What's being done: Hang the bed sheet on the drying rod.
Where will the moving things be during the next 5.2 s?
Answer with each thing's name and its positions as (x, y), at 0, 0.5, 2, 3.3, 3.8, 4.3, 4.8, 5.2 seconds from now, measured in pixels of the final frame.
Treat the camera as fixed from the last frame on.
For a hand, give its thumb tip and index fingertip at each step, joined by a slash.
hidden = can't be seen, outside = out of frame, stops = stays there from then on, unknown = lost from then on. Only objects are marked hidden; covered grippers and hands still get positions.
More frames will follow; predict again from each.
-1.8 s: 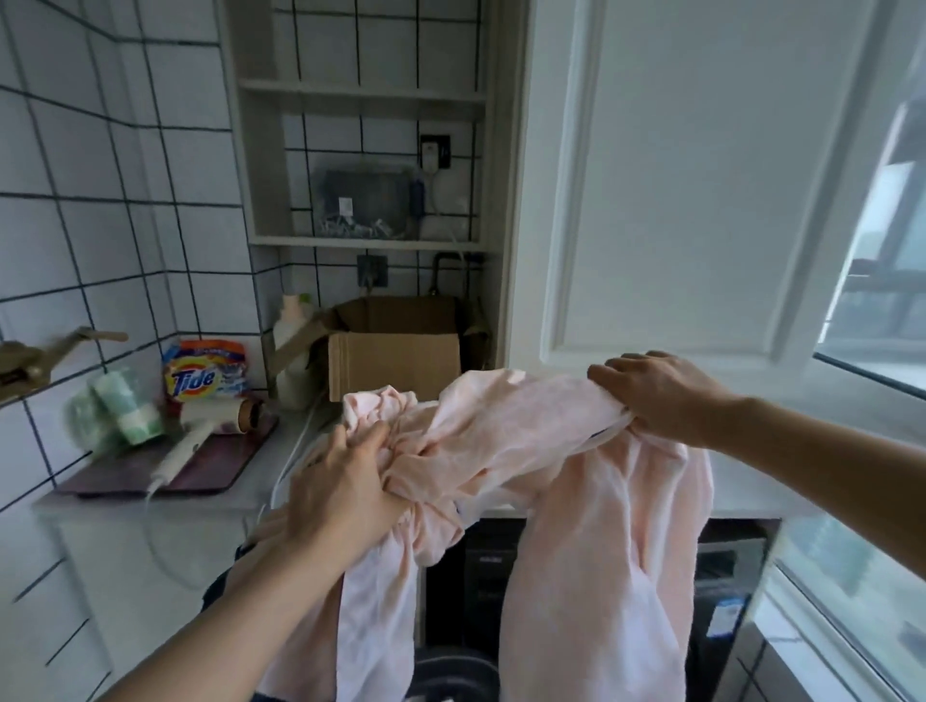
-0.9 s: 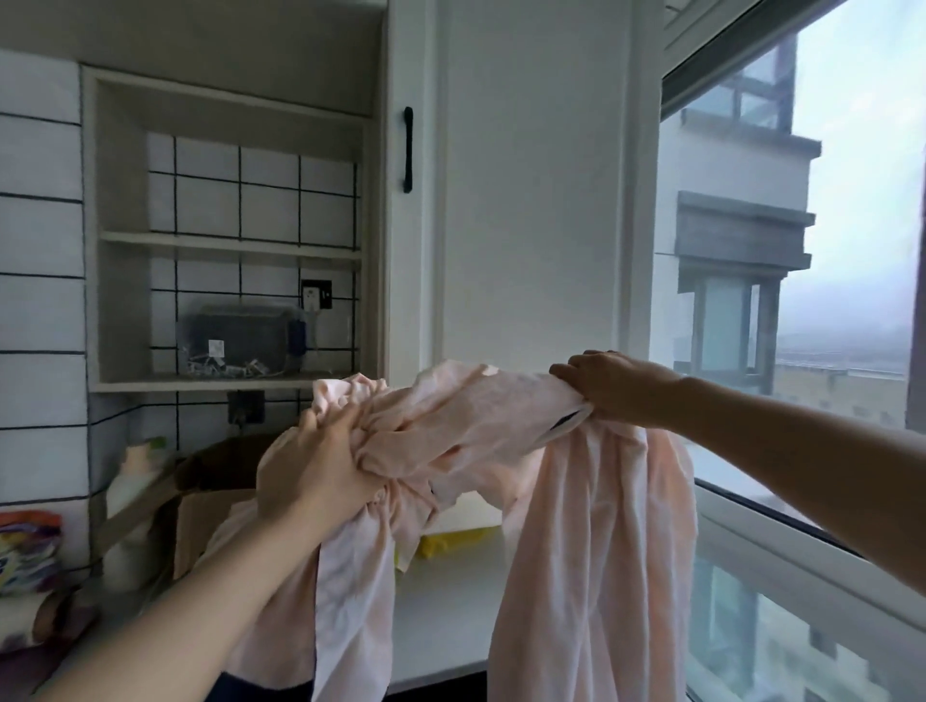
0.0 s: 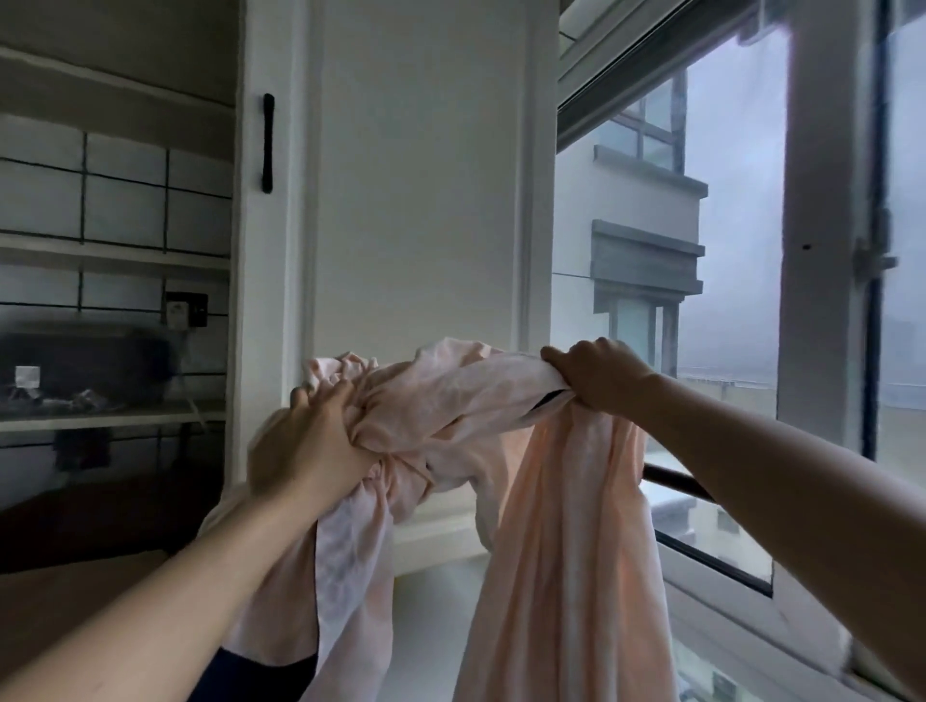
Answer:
pink bed sheet with navy trim: (470, 441) (521, 429) (620, 407) outside outside outside outside outside
left hand: (383, 425)/(355, 356) (425, 382)/(400, 316) (541, 336)/(498, 284) (686, 594)/(583, 465) outside/(609, 693) outside (624, 565)/(628, 566) (708, 542)/(677, 495)
right hand: (561, 366)/(544, 349) (600, 364)/(603, 340) (731, 314)/(724, 293) (825, 582)/(760, 468) outside/(897, 555) (737, 591)/(904, 600) (816, 567)/(847, 576) (915, 588)/(837, 600)

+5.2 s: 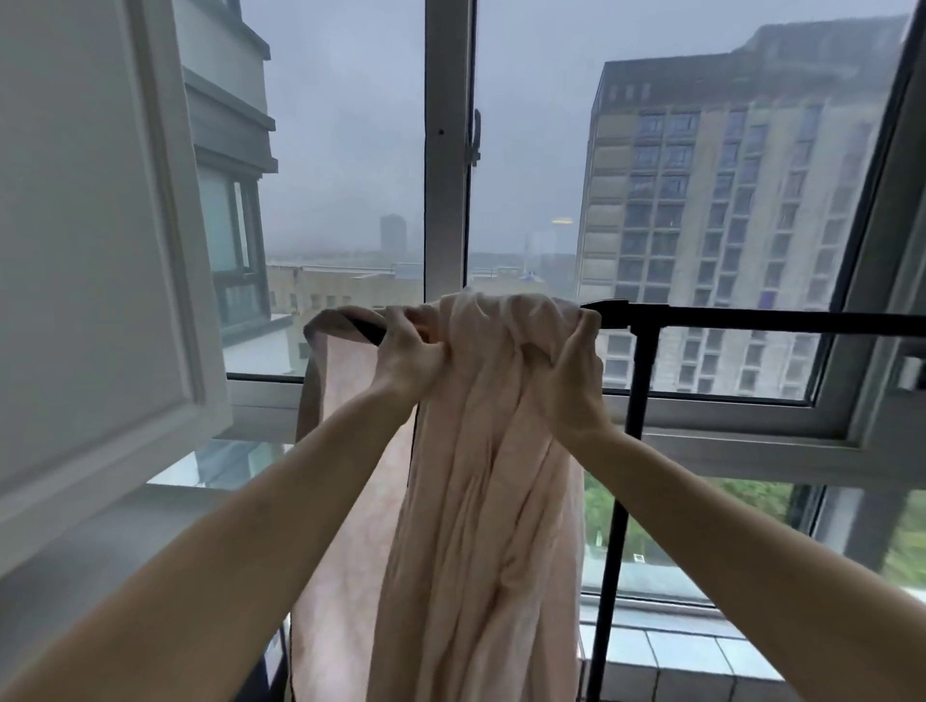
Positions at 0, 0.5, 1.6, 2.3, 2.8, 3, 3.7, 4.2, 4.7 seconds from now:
pink bed sheet with navy trim: (463, 492) (476, 488) (489, 372) (531, 400) (517, 470) (511, 489) (503, 554) (528, 501) (524, 479)
left hand: (454, 341)/(422, 318) (426, 367)/(417, 369) (465, 279)/(458, 247) (483, 283)/(455, 301) (477, 312)/(458, 306) (470, 347)/(451, 303) (469, 393)/(472, 330) (473, 318)/(470, 281) (496, 347)/(494, 317)
right hand: (567, 317)/(545, 333) (539, 339)/(561, 322) (548, 238)/(548, 196) (587, 273)/(596, 290) (591, 325)/(610, 292) (584, 371)/(615, 319) (595, 387)/(606, 341) (606, 335)/(620, 304) (583, 348)/(612, 310)

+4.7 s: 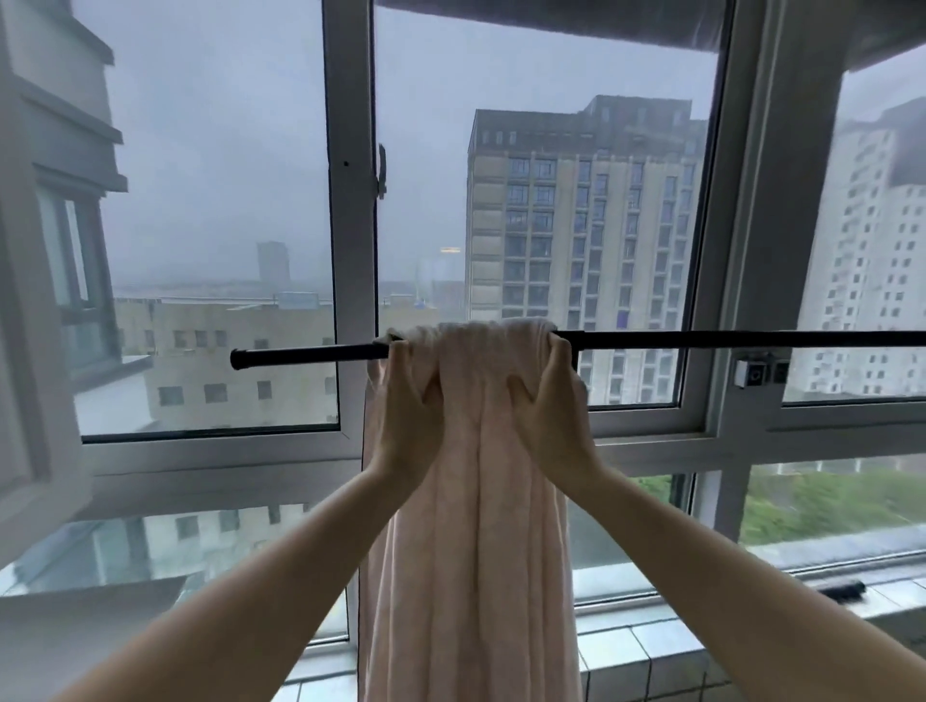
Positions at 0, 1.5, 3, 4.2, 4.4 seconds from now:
pink bed sheet with navy trim: (472, 514) (469, 451) (427, 441) (420, 443) (420, 437)
left hand: (431, 382)/(428, 352) (356, 318)/(350, 311) (290, 376)/(314, 376) (288, 376)/(312, 374) (282, 372)/(304, 367)
right hand: (515, 377)/(537, 340) (363, 348)/(377, 338) (250, 371)/(309, 351) (262, 385)/(301, 384) (287, 367)/(293, 371)

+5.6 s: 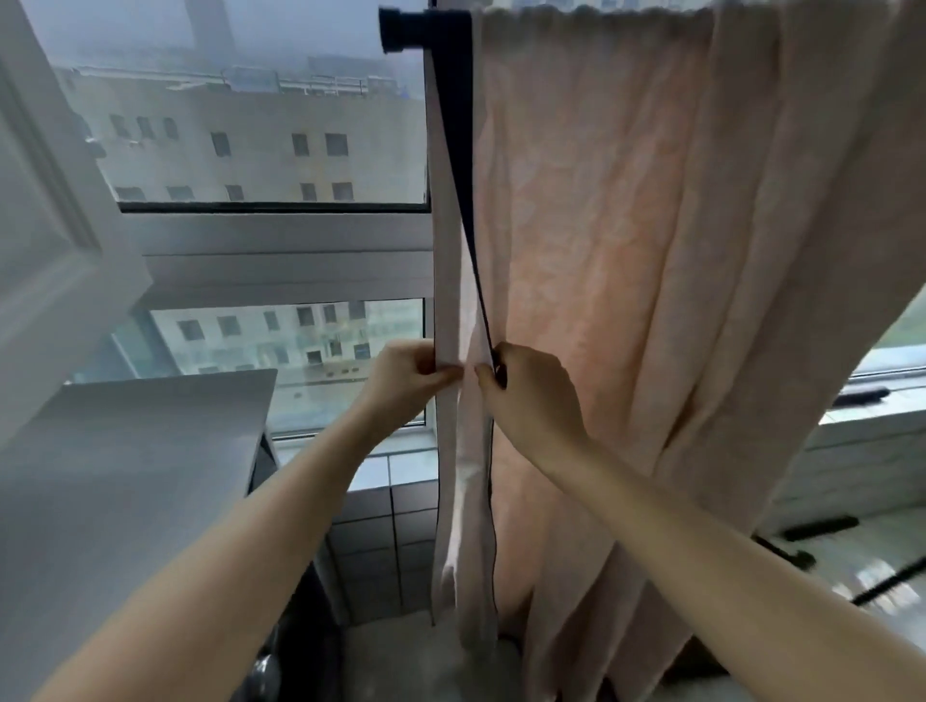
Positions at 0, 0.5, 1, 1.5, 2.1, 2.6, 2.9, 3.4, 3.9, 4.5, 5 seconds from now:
pink bed sheet with navy trim: (637, 311) (617, 332) (615, 315) (614, 317) (634, 315) (651, 315) (681, 290) (689, 238) (696, 219) (697, 208) (710, 217)
left hand: (459, 372)/(460, 373) (434, 411)/(428, 419) (428, 388)/(423, 399) (418, 411)/(417, 415) (414, 389)/(416, 386) (419, 367)/(423, 361) (433, 175)/(413, 156) (436, 86)/(433, 91) (443, 97)/(430, 105) (656, 3)/outside (615, 4)/(612, 13)
right hand: (480, 356)/(489, 379) (470, 423)/(492, 459) (452, 416)/(464, 434) (435, 418)/(456, 420) (513, 328)/(555, 322) (571, 332)/(576, 349) (592, 160)/(605, 151) (612, 19)/(623, 17) outside/(670, 3) (680, 38)/(671, 1) outside

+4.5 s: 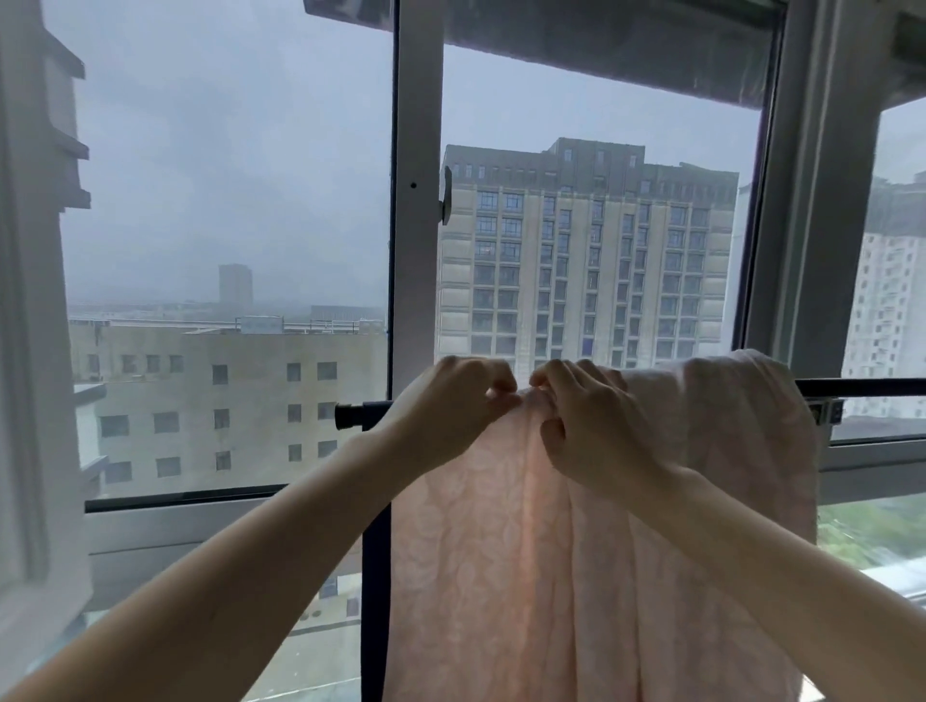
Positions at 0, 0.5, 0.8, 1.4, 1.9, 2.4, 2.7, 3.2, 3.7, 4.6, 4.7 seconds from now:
pink bed sheet with navy trim: (586, 536) (604, 534) (608, 517) (618, 520) (619, 513) (641, 508) (632, 504) (631, 496) (620, 489) (602, 458) (604, 459)
left hand: (520, 398)/(516, 386) (500, 386)/(496, 396) (479, 382)/(467, 396) (575, 394)/(568, 394) (545, 383)/(541, 387) (530, 379)/(526, 382) (591, 373)/(591, 371) (613, 373)/(612, 379) (581, 365)/(587, 366) (573, 367)/(575, 370) (576, 372)/(582, 373)
right hand: (546, 409)/(534, 389) (611, 357)/(608, 375) (699, 339)/(698, 364) (623, 383)/(618, 370) (662, 355)/(665, 367) (723, 339)/(729, 351) (705, 351)/(706, 353) (718, 339)/(717, 344) (706, 341)/(702, 344) (744, 368)/(728, 364) (751, 369)/(737, 367)

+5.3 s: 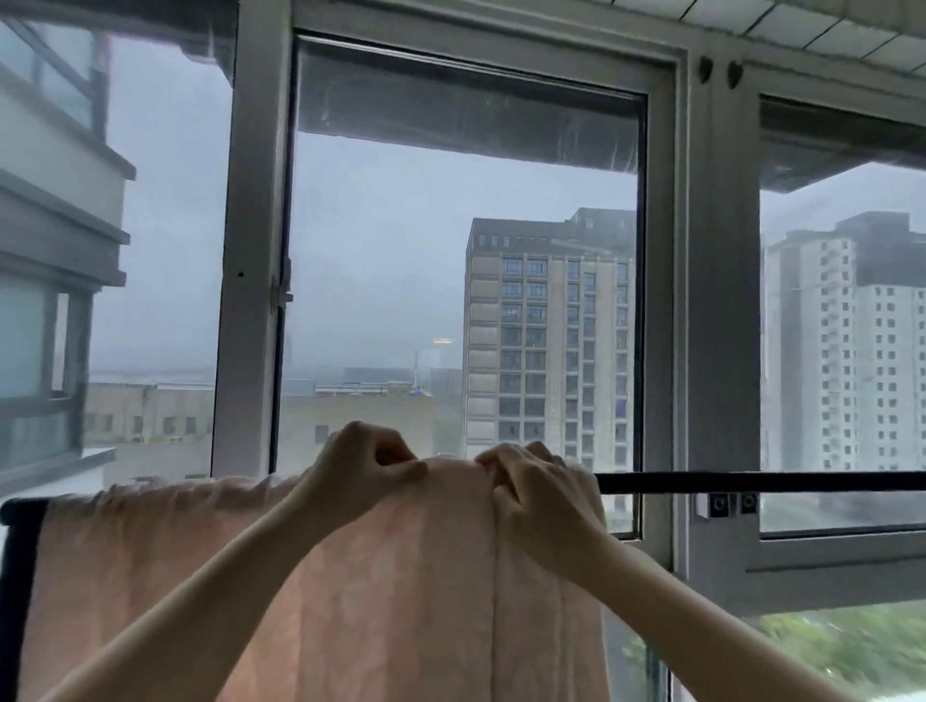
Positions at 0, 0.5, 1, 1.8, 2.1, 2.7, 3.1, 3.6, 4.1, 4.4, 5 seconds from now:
pink bed sheet with navy trim: (340, 586) (332, 577) (327, 588) (324, 601) (325, 612) (329, 599) (351, 580) (337, 589) (385, 576) (406, 586) (412, 584)
left hand: (430, 467)/(424, 471) (342, 437)/(335, 446) (333, 462)/(345, 448) (420, 462)/(414, 473) (421, 464)/(413, 474) (416, 459)/(413, 469) (410, 451)/(407, 464) (409, 451)/(403, 469) (412, 453)/(409, 471) (473, 468)/(461, 469) (478, 464)/(472, 473)
right hand: (497, 476)/(475, 456) (463, 472)/(471, 456) (430, 482)/(457, 462) (449, 494)/(467, 492) (510, 517)/(544, 483) (548, 450)/(526, 419) (539, 454)/(524, 439) (490, 462)/(480, 468) (586, 454)/(583, 466) (560, 464)/(558, 473) (593, 469)/(576, 472)

